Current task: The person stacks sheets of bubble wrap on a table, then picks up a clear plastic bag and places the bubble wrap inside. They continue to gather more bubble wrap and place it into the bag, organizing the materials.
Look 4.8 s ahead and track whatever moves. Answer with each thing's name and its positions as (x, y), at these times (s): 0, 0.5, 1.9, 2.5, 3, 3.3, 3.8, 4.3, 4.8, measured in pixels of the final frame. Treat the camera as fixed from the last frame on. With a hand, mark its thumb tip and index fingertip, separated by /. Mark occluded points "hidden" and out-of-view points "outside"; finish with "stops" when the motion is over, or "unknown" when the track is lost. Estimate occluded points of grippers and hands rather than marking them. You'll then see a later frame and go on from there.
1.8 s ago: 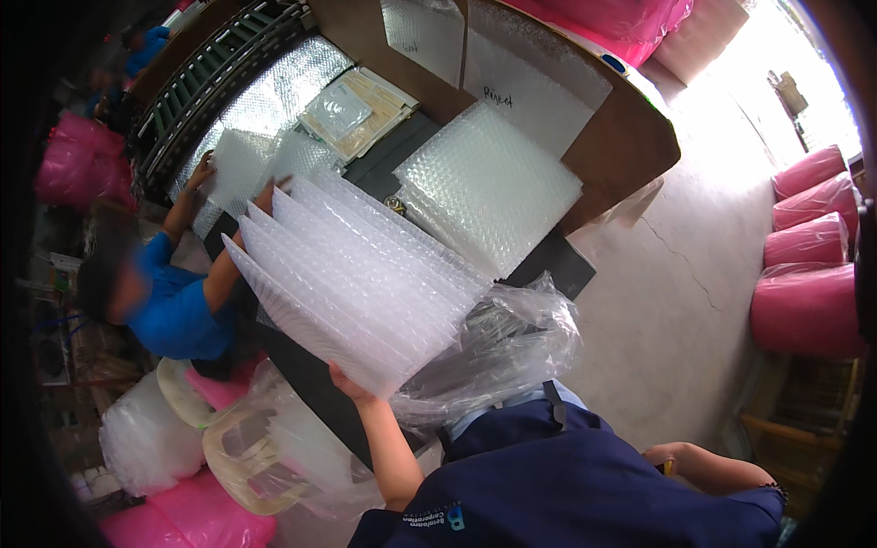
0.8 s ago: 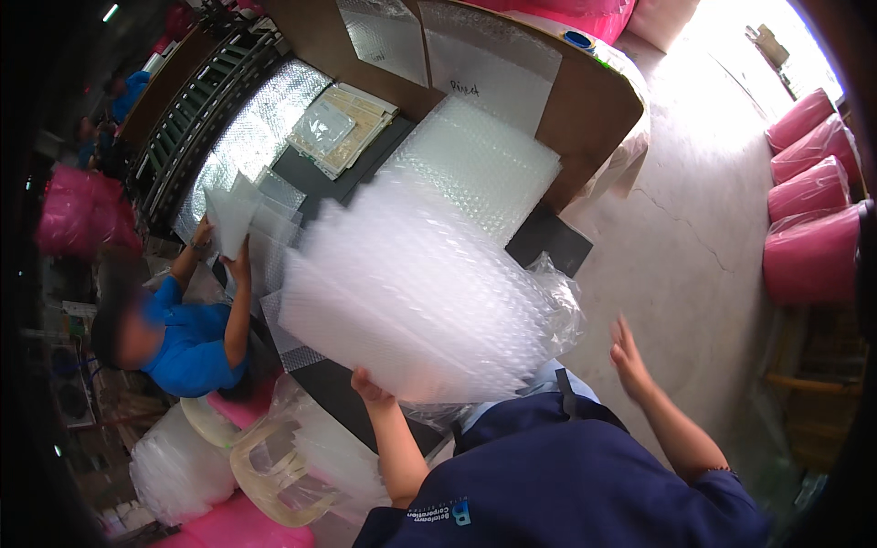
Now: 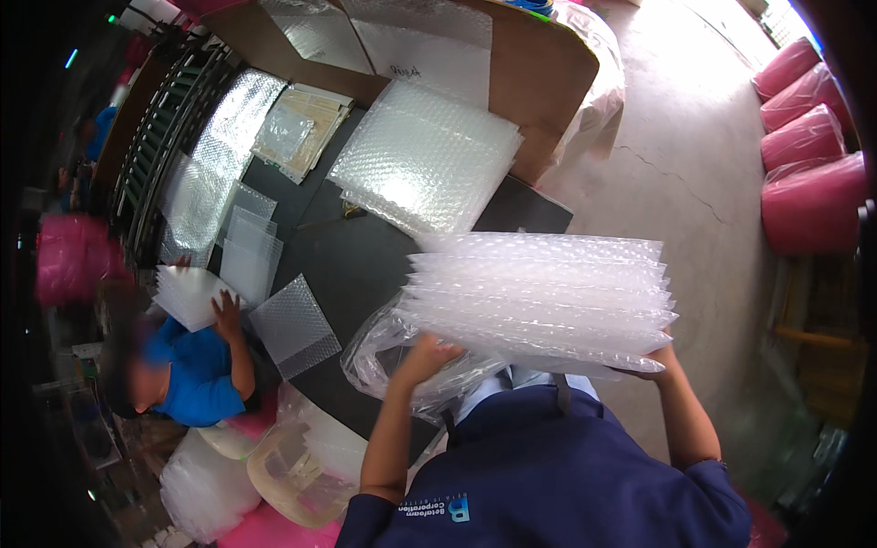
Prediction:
large clear plastic bag: (408, 370) (454, 349) (491, 322) stops
stack of bubble wrap sheets: (539, 301) (446, 300) (483, 321) (496, 300) (477, 280) (480, 285) (479, 284) (469, 273) (452, 254)
stack of bubble wrap sheets: (425, 158) (425, 158) (423, 159) (311, 281) (477, 316) (478, 319) (479, 318) (469, 306) (453, 287)
stack of bubble wrap sheets: hidden hidden hidden (427, 173) (419, 166) (424, 159) (422, 160) (422, 299) (464, 354)
left hand: (464, 352)/(459, 339) (526, 384)/(526, 377) (403, 162)/(412, 167) (307, 367)/(319, 327) (405, 197)/(401, 199) (409, 186)/(408, 193) (395, 198)/(401, 194) (376, 374)/(361, 339) (446, 367)/(456, 335)
right hand: (611, 362)/(619, 313) (497, 343)/(507, 307) (538, 348)/(533, 307) (534, 326)/(528, 307) (536, 333)/(537, 290) (532, 330)/(534, 289) (534, 330)/(536, 290) (515, 306)/(522, 266) (504, 396)/(496, 317)

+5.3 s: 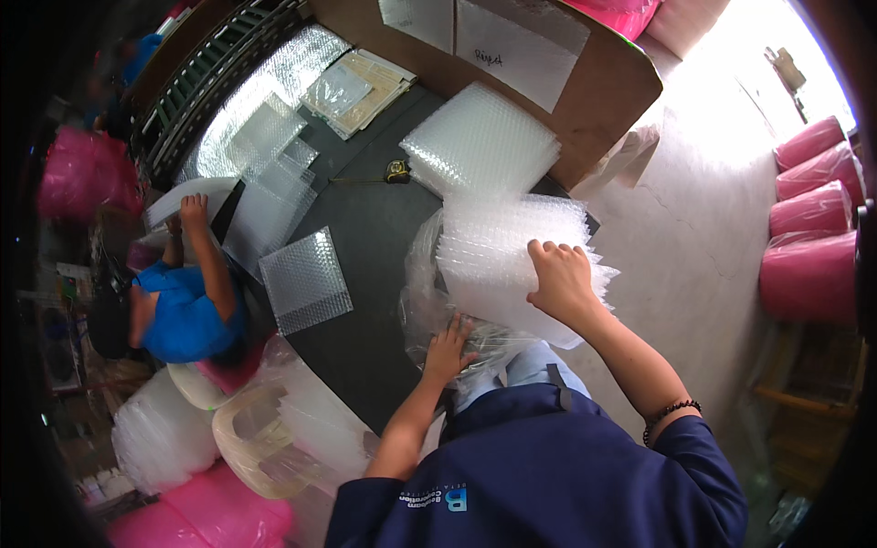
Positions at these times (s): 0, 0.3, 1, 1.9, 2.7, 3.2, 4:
large clear plastic bag: (459, 322) (471, 329) (484, 321) (473, 314) (464, 339) stops
stack of bubble wrap sheets: (518, 271) (481, 268) (469, 279) (485, 284) (507, 256) (507, 256) hidden
stack of bubble wrap sheets: (480, 142) (480, 142) (480, 142) (480, 142) (472, 152) (439, 153) (533, 208)
left hand: (476, 352)/(469, 325) (507, 371)/(508, 353) (487, 339)/(472, 345) (420, 420)/(410, 417) (423, 155)/(436, 185) (414, 172)/(408, 174) (493, 233)/(411, 173)
right hand: (535, 293)/(539, 259) (497, 279)/(495, 247) (500, 297)/(489, 264) (506, 300)/(495, 261) (532, 180)/(537, 161) (524, 168)/(546, 120) (616, 253)/(612, 204)

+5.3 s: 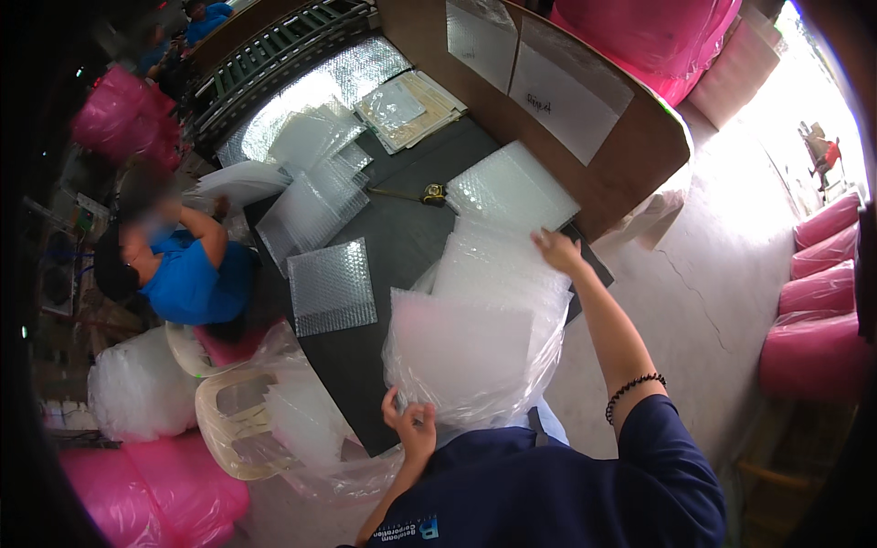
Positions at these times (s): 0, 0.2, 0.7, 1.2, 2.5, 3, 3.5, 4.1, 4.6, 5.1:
large clear plastic bag: (477, 336) (455, 351) (446, 368) (437, 373) (467, 337) (458, 340) (458, 340) (458, 340) (441, 344) (488, 353)
stack of bubble wrap sheets: (460, 353) (441, 357) (407, 382) (407, 371) (428, 360) (422, 345) hidden hidden (397, 368) hidden
stack of bubble wrap sheets: (513, 189) (513, 189) (513, 189) (513, 189) (502, 209) (517, 213) (521, 206) (519, 189) (549, 177) (450, 284)
left hand: (432, 405)/(426, 412) (399, 411)/(409, 388) (398, 392)/(353, 370) (460, 345)/(389, 334) (394, 363)/(370, 355) (457, 175)/(439, 158) (485, 203)/(470, 206) (471, 218)/(475, 194) (369, 394)/(387, 397) (443, 339)/(433, 318)
right hand: (533, 236)/(546, 229) (495, 333)/(514, 326) (479, 316)/(496, 313) (479, 332)/(484, 311) (550, 235)/(533, 237) (548, 244)/(535, 249) (532, 250)/(534, 248) (546, 260)/(555, 240) (608, 249)/(588, 232) (532, 313)/(534, 297)

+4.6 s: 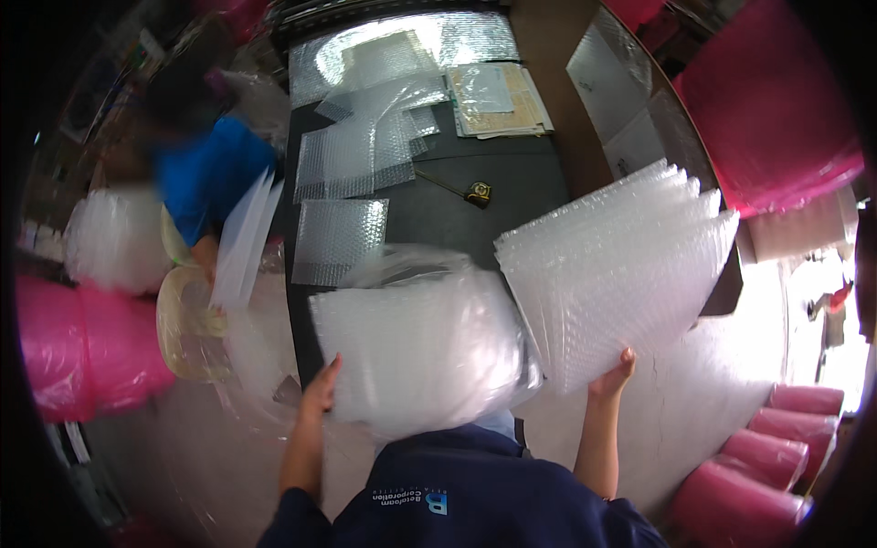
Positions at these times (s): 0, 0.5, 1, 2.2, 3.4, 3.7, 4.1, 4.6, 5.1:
large clear plastic bag: (425, 342) (461, 371) (491, 336) (482, 332) (463, 333) (471, 345) (490, 332) (548, 267) (546, 272)
stack of bubble wrap sheets: (617, 271) (487, 324) (469, 313) (423, 345) (403, 355) (392, 372) (406, 363) hidden hidden
left hand: (335, 355)/(350, 361) (429, 339)/(430, 316) (375, 313)/(369, 284) (382, 360)/(385, 359) (436, 428)/(433, 438) (473, 459)/(466, 455) (367, 360)/(370, 367) (338, 329)/(372, 307) (437, 312)/(446, 317)
right hand: (621, 352)/(612, 325) (527, 379)/(536, 360) (486, 352)/(536, 325) (507, 365)/(532, 325) (426, 376)/(443, 329) (422, 401)/(437, 353) (593, 297)/(614, 282) (735, 246)/(727, 247) (688, 219)/(690, 240)

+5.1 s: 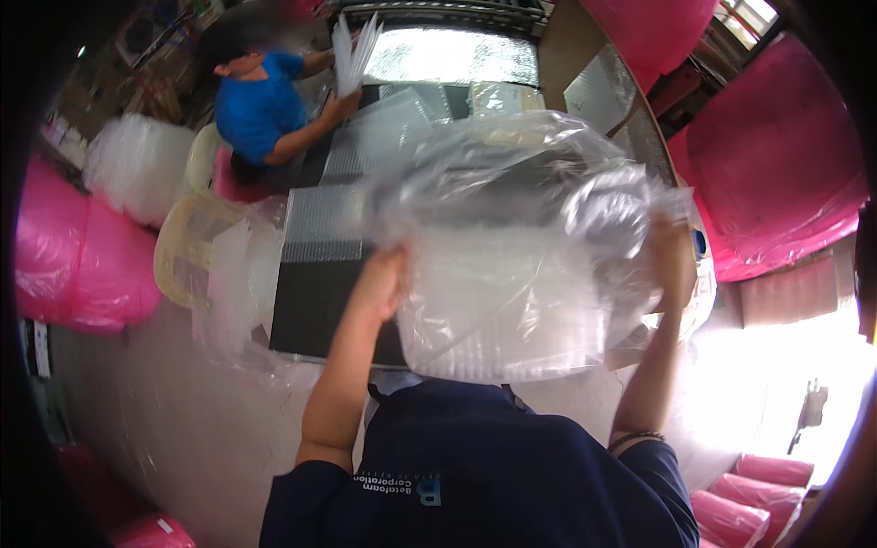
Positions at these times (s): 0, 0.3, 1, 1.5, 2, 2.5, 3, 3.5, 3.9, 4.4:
large clear plastic bag: (518, 253) (503, 248) (454, 251) (462, 275) (457, 254) (449, 264) (452, 291) (459, 277) (522, 259) (518, 265)
left hand: (412, 248)/(419, 254) (406, 214)/(409, 224) (353, 248)/(366, 247) (388, 271)/(396, 272) (387, 217)/(393, 218) (405, 147)/(405, 149) (417, 132)/(414, 133) (371, 224)/(370, 227) (373, 249)/(375, 260) (461, 291)/(447, 279)
right hand: (651, 217)/(654, 242) (608, 245)/(592, 261) (559, 331)/(558, 341) (536, 335)/(534, 332) (542, 316)/(542, 312) (497, 317)/(497, 313) (538, 322)/(538, 320) (511, 307)/(512, 290) (605, 289)/(589, 285) (562, 314)/(573, 288)

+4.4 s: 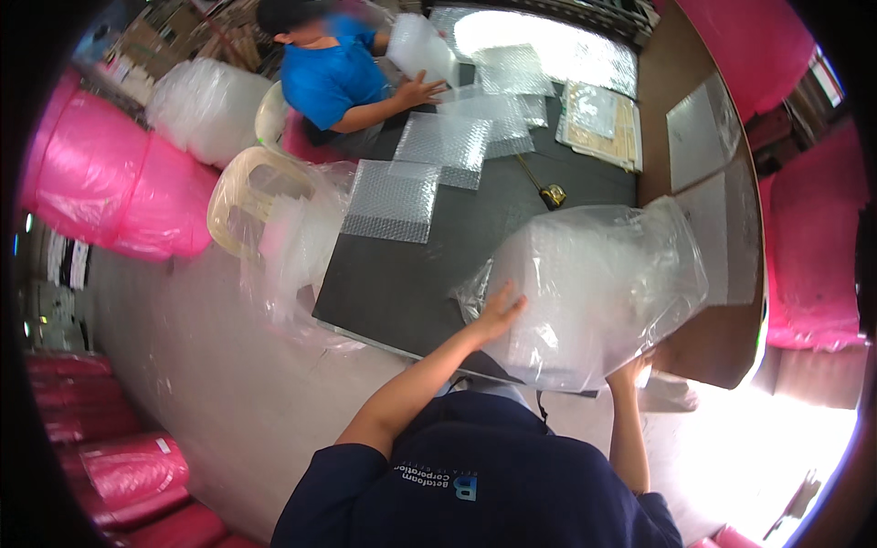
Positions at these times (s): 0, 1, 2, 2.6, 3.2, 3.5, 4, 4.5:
loose bunch of bubble wrap sheets: (299, 247) (271, 222) (330, 229) (343, 227) (366, 228) (369, 243) (363, 242) (357, 264)
single bubble wrap sheet: (392, 201) (392, 201) (392, 201) (392, 201) (392, 201) (459, 253) (484, 184) (457, 247)
single bubble wrap sheet: hidden hidden hidden (470, 239) (430, 328) hidden hidden hidden
left hand: (518, 304)/(507, 287) (268, 259)/(289, 270) (368, 289)/(367, 285) (392, 297)/(381, 280) (413, 317)/(409, 290) (355, 278)/(350, 267) (351, 267)/(355, 262) (310, 297)/(310, 283)
right hand: (612, 350)/(630, 325) (388, 261)/(387, 238) (441, 292)/(465, 282) (465, 289)/(483, 261) (432, 297)/(433, 297) (451, 289)/(464, 282) (479, 274)/(483, 273) (440, 270)/(455, 265)

